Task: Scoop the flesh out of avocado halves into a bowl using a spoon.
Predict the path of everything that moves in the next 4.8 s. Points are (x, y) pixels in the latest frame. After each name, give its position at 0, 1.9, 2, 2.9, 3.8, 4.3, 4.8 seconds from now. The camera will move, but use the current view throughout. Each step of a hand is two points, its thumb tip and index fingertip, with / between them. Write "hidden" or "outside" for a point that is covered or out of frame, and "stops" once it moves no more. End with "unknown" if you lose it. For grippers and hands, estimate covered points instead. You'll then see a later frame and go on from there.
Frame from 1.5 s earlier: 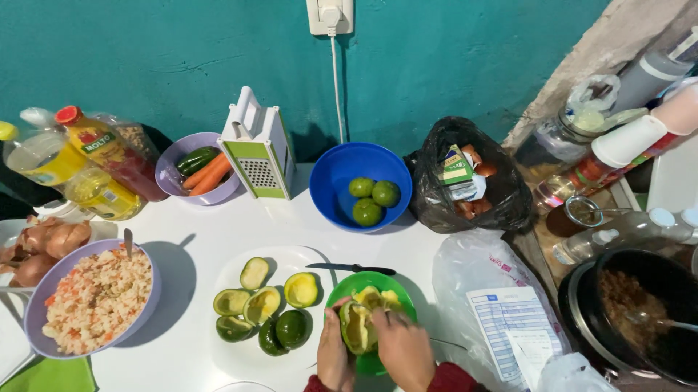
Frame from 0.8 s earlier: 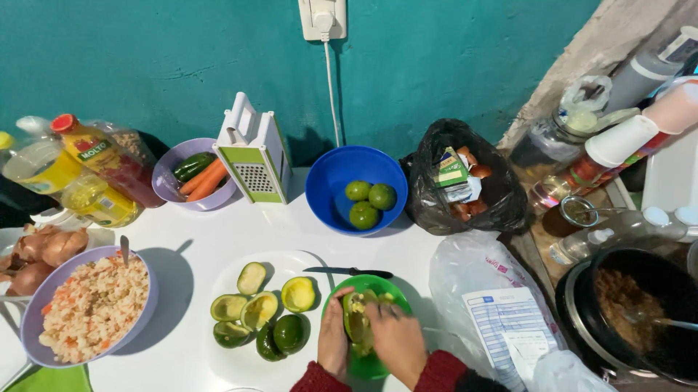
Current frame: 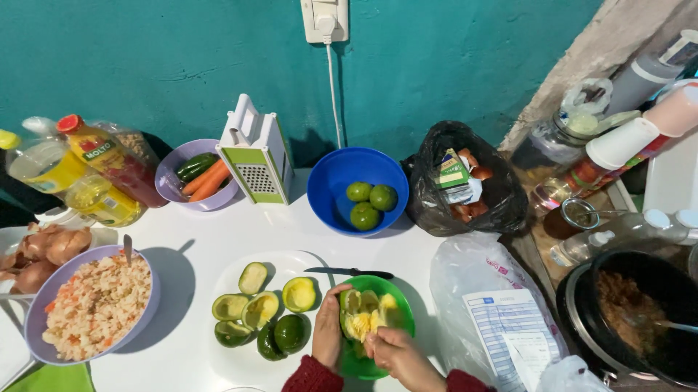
metal spoon: (390, 346) hidden (397, 337) (419, 332) (386, 357) (407, 353) (381, 351)
large avocado half: (353, 314) (287, 280) stops
small avocado half: (253, 277) (238, 262) (258, 281) (373, 343) (360, 335) (356, 332) (358, 327)
left hand: (331, 296)/(353, 290) (252, 271)/(235, 261) (264, 283)/(253, 272) (367, 304)/(388, 315) (360, 338)/(361, 320) (335, 315)/(356, 310) (343, 316)/(357, 308)

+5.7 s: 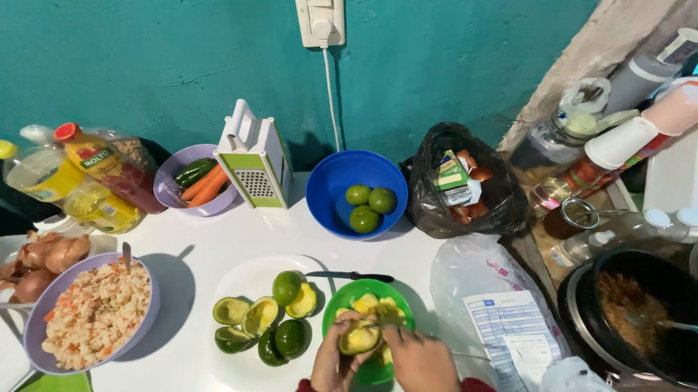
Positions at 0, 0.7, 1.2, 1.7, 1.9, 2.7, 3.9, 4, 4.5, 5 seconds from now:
metal spoon: (420, 341) (392, 368) (403, 356) (403, 346) (406, 337) (394, 345) (406, 350) (406, 359) (380, 356) (420, 348)
small avocado half: (359, 338) (361, 337) (352, 333) (355, 334) (353, 333) (335, 333) (359, 341) (359, 337) (349, 343) (326, 340)
left hand: (348, 321)/(363, 317) (364, 337)/(367, 312) (330, 323)/(340, 307) (333, 317)/(353, 312) (335, 315)/(354, 311) (315, 322)/(329, 310) (344, 321)/(357, 310) (348, 321)/(358, 309) (344, 334)/(352, 318) (309, 332)/(318, 315)
right hand: (395, 351)/(393, 340) (370, 358)/(375, 369) (369, 345)/(371, 334) (377, 351)/(373, 334) (379, 351)/(376, 340) (381, 334)/(385, 350) (383, 353)/(378, 338) (381, 360)/(381, 348) (378, 351)/(383, 367) (408, 334)/(409, 328)

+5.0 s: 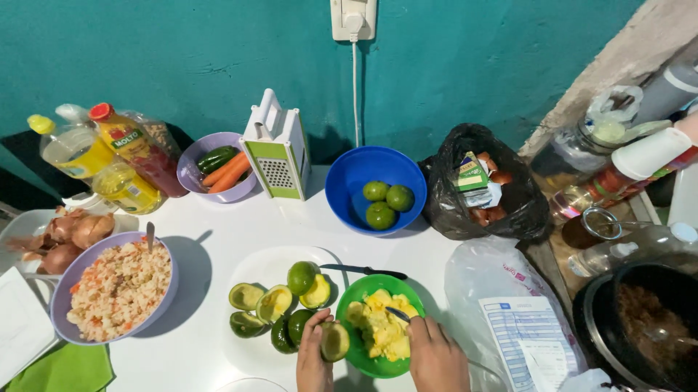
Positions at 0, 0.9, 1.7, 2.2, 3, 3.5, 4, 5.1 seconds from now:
metal spoon: (436, 342) (400, 312) (309, 308) stops
large avocado half: (302, 277) (302, 277) (302, 277) (302, 277) (302, 277) (272, 263) (260, 257) (260, 257)
small avocado half: (334, 341) (300, 358) (261, 345) (252, 350) (238, 343) (229, 323) (239, 337) (244, 311)
black-handled knife: (363, 270) (363, 270) (363, 270) (341, 252) (256, 310) (217, 293) (242, 280) (284, 325)
hollow avocado half: (245, 296) (245, 296) (245, 296) (245, 296) (245, 296) (221, 264) (233, 251) (233, 251)
dark hollow avocado half: (248, 323) (248, 323) (248, 323) (248, 323) (248, 323) (216, 280) (217, 273) (217, 273)
pale hollow avocado half: (274, 303) (274, 303) (274, 303) (274, 303) (255, 274) (242, 257) (249, 250) (249, 250)
yellow hollow avocado half: (316, 292) (316, 292) (316, 292) (316, 292) (316, 292) (289, 267) stops
narrow dark avocado half: (280, 335) (280, 335) (280, 335) (280, 335) (262, 312) (257, 298) (252, 283) (257, 279)
round dark avocado half: (301, 326) (301, 326) (301, 326) (301, 326) (287, 305) (278, 292) hidden (281, 298)
left hand: (317, 331)/(327, 316) (275, 360)/(284, 334) (254, 332)/(259, 325) (249, 336)/(251, 326) (230, 333)/(236, 313) (235, 328)/(230, 306) (240, 330)/(245, 315) (250, 327)/(240, 300)
right hand: (416, 338)/(417, 333) (394, 313)/(395, 288) (326, 341)/(326, 347) (336, 269)/(335, 255) (258, 325)/(250, 294) (233, 296)/(217, 284) (258, 304)/(255, 280) (303, 352)/(290, 331)

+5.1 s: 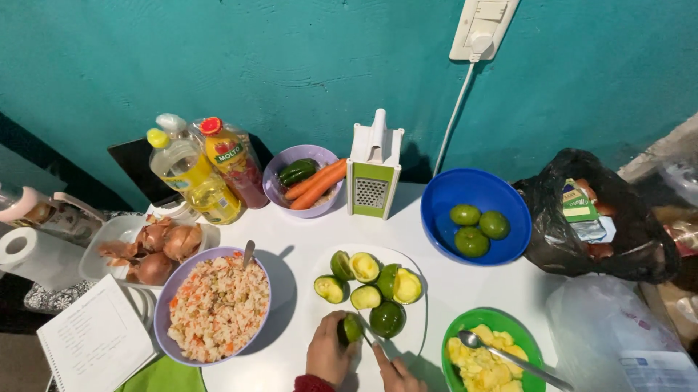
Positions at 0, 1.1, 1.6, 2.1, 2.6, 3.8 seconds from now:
black-handled knife: (374, 343) (372, 348) (382, 359) (357, 339) (371, 353) (395, 363)
left hand: (355, 346)/(344, 316) (360, 344)/(341, 313) (355, 351)/(336, 315) (353, 346)/(341, 325) (356, 346)/(339, 324) (340, 337)/(336, 319)
right hand: (390, 372)/(377, 349) (379, 363)/(367, 335) (397, 380)/(392, 363) (376, 372)/(362, 337) (388, 380)/(368, 352) (417, 383)/(401, 368)

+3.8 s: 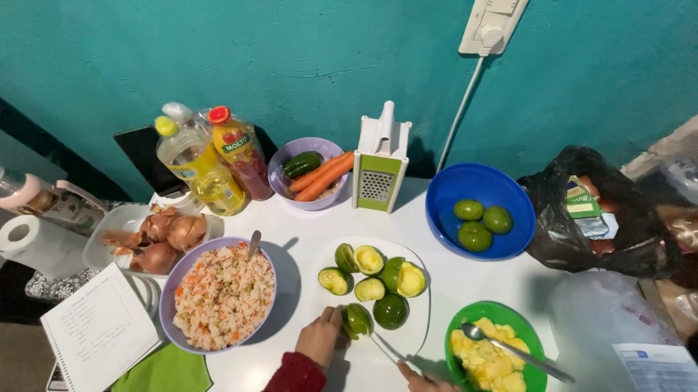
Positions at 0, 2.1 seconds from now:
left hand: (341, 330)/(337, 312) (350, 354)/(355, 306)
right hand: (416, 376)/(401, 361) outside/(389, 369)

